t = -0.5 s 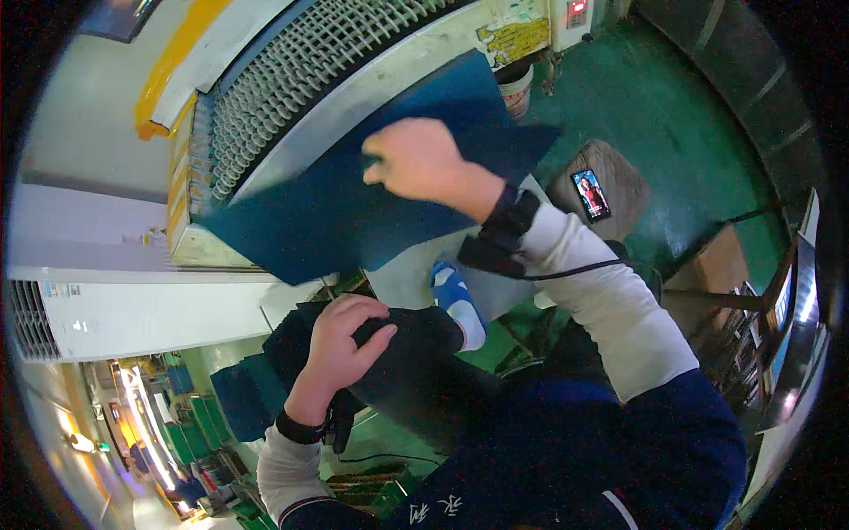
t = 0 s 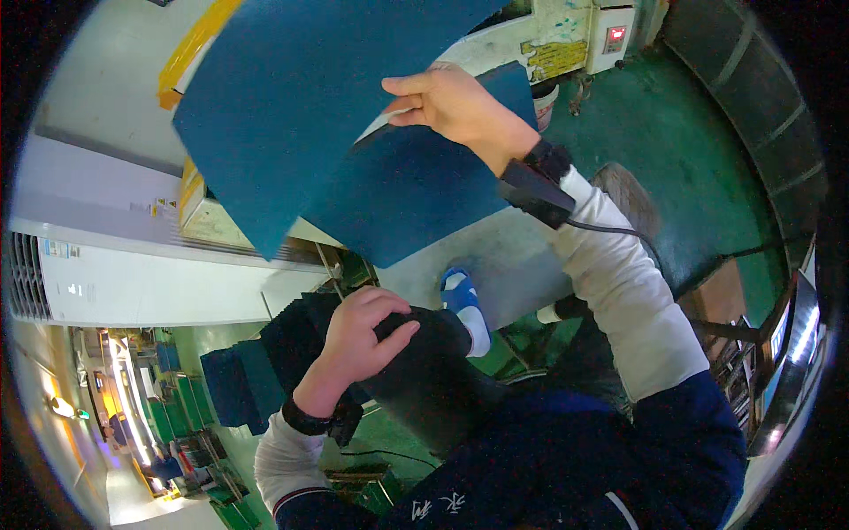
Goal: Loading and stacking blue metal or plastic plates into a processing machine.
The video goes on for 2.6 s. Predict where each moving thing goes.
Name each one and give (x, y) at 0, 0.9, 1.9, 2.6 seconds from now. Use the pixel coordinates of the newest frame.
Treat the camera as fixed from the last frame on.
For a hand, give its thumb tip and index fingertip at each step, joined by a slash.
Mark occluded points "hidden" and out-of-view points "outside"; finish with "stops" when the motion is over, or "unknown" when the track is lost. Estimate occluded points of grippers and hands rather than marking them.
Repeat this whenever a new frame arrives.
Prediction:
large blue sheet: (312, 93) (339, 57) stops
right hand: (386, 79)/(382, 82) (360, 67)/(353, 88) (407, 165)/(395, 149) (404, 168)/(396, 152)

